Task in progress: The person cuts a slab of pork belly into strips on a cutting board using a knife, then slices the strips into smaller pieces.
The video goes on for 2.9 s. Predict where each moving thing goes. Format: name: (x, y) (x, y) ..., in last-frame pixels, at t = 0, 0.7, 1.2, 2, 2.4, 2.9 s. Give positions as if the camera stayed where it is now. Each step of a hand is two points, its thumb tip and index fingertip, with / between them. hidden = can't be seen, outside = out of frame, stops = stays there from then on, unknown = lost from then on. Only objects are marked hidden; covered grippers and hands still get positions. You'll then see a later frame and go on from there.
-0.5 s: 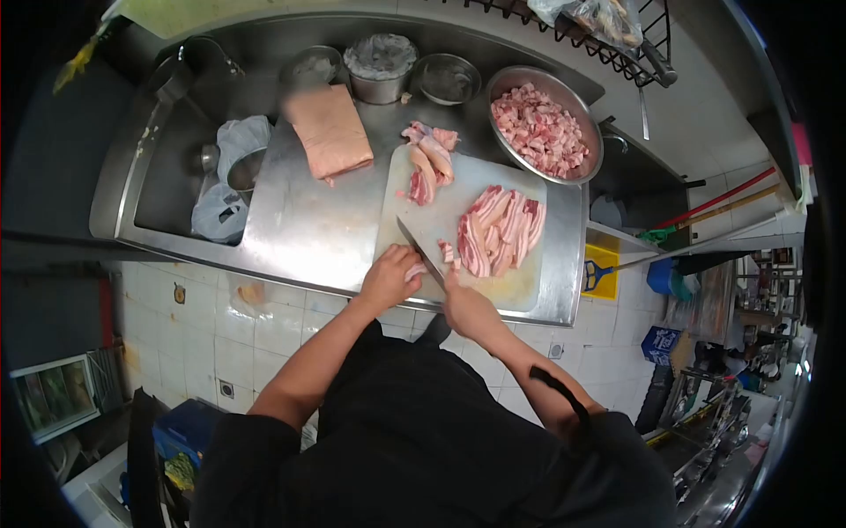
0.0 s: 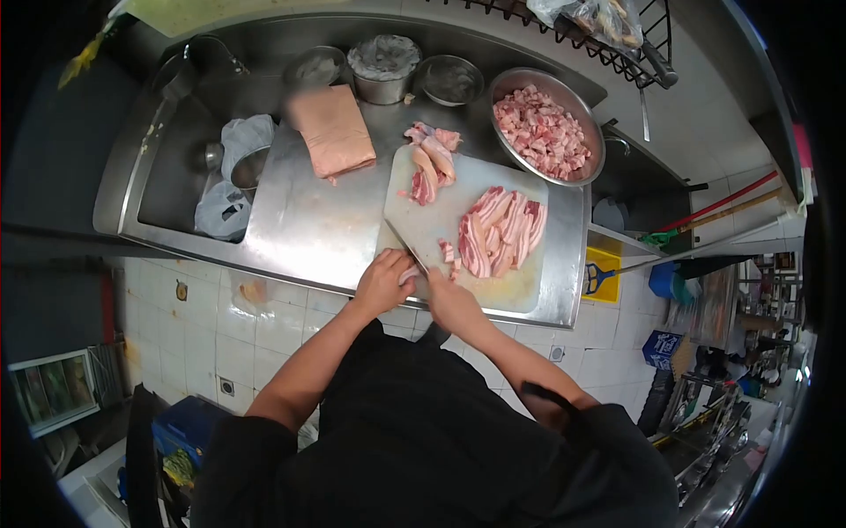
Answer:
cleaver with dark handle: (412, 253) (430, 256) (418, 224) (427, 250) (420, 216) (506, 255)
short pork belly strip: (408, 273) (418, 261) (412, 239) (412, 254) (414, 253) hidden
left hand: (409, 277)/(411, 259) (417, 268)/(421, 250) (412, 244)/(412, 229) (414, 252)/(417, 241) (416, 255)/(419, 244) (470, 274)/(467, 225)
right hand: (436, 292)/(436, 280) (455, 295)/(455, 278) (441, 262)/(442, 249) (447, 283)/(450, 267) (433, 251)/(442, 238) (505, 277)/(502, 265)

